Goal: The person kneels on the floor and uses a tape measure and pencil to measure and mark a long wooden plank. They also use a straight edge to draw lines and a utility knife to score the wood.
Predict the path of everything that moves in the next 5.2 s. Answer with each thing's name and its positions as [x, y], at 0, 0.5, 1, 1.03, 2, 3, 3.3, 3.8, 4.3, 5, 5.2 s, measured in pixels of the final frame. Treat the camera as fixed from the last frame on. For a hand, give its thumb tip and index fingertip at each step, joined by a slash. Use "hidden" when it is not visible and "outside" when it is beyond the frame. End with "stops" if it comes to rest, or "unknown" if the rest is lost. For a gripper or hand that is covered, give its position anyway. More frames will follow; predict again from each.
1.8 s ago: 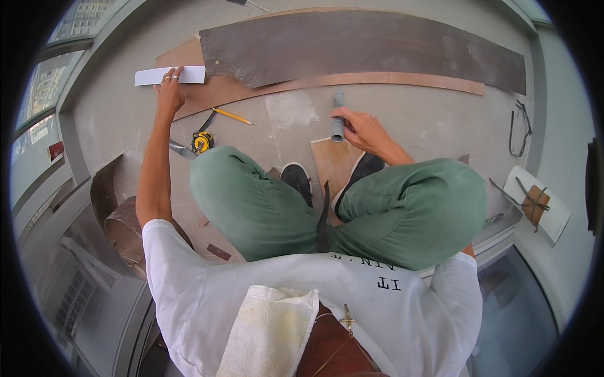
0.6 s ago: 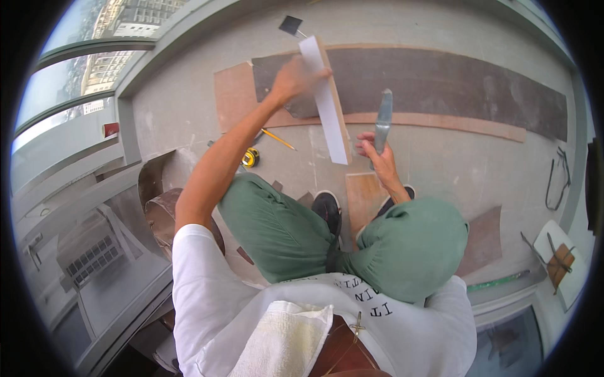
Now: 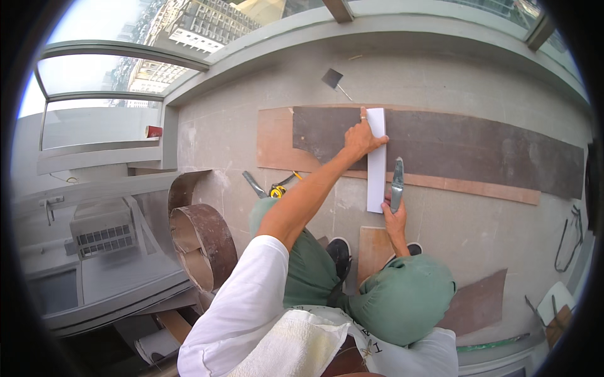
grey utility knife: [396, 185] [396, 189] [398, 187] [398, 187] [396, 186] [397, 186] [398, 186] [407, 178] [397, 165] [396, 175] [391, 192]
left hand: [388, 143]/[359, 111] [385, 141]/[361, 110] [390, 142]/[370, 111] [390, 141]/[369, 110] [391, 141]/[372, 109] [393, 141]/[373, 112] [387, 143]/[375, 110] [376, 166]/[385, 125] [379, 173]/[388, 128] stops
right hand: [386, 205]/[391, 193] [382, 207]/[391, 197] [385, 206]/[392, 197] [384, 205]/[392, 197] [383, 206]/[390, 196] [384, 206]/[392, 196] [385, 205]/[393, 197] [400, 194]/[405, 191] [394, 178]/[397, 181] [392, 193]/[399, 196] [390, 215]/[396, 216]

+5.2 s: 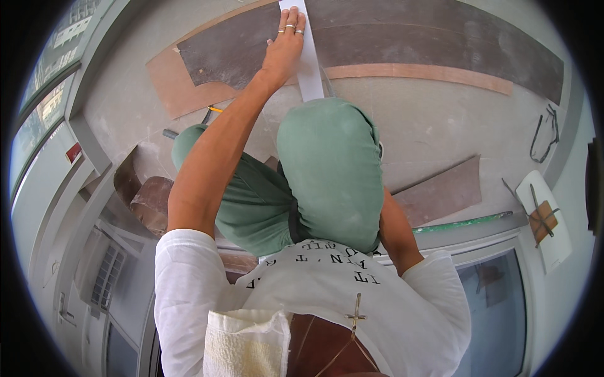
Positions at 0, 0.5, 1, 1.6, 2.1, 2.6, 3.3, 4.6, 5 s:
grey utility knife: [327, 85] [326, 53] [322, 53] [333, 85] [322, 54] [324, 71] [323, 57] stops
right hand: [332, 113]/[339, 110] [330, 73]/[335, 74] [324, 77]/[335, 73] [333, 108]/[340, 106] [324, 73]/[332, 72] [324, 93]/[336, 89] [327, 77]/[337, 73] [320, 80]/[332, 75] [328, 116]/[337, 106]

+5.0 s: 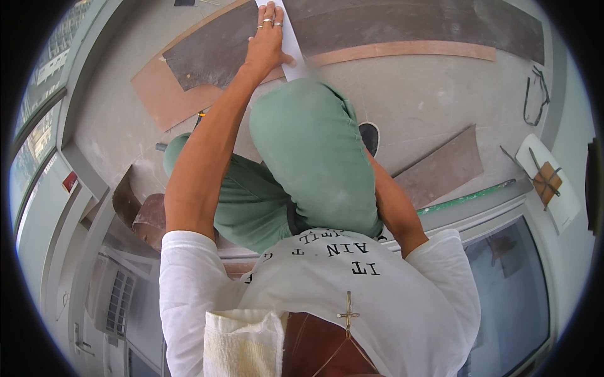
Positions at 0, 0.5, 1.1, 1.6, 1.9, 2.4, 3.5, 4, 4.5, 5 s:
white straight edge board: [288, 41] [288, 42] [289, 44] [286, 46] [288, 47] [288, 48] [288, 70] stops
grey utility knife: [305, 47] [307, 45] [312, 65] [327, 91] [340, 90] stops
long brown laminate strip: [415, 24] [415, 24] [415, 24] [415, 24] [426, 22] [419, 23] hidden hidden outside outside
right hand: [319, 105]/[326, 95] [310, 65]/[319, 63] [313, 85]/[323, 82] [340, 106]/[349, 93] [409, 39]/[417, 40] [380, 25]/[378, 21] [516, 1]/outside unknown

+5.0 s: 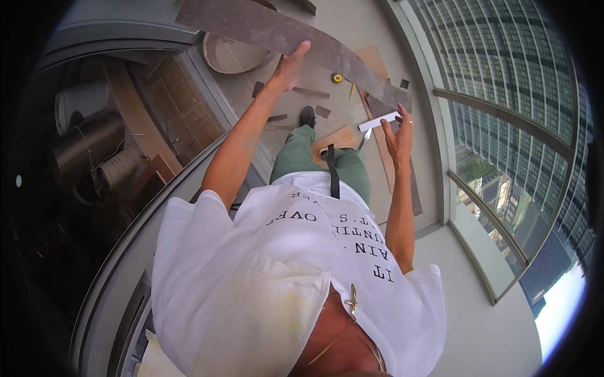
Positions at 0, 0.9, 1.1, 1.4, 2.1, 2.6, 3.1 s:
long brown laminate strip: [302, 45] outside [126, 6] hidden [40, 189] [62, 287] [90, 310]
left hand: [310, 43]/[315, 45] [215, 34]/[218, 23] [176, 53]/[179, 41] [91, 108]/[93, 100] [63, 178]/[65, 172] [85, 255]/[86, 257] [110, 289]/[116, 291]
right hand: [386, 121]/[402, 106] [244, 47]/[249, 45] [227, 55]/[227, 52] [206, 43]/[199, 44] [95, 131]/[99, 128] [89, 193]/[88, 197] [99, 220]/[102, 225]

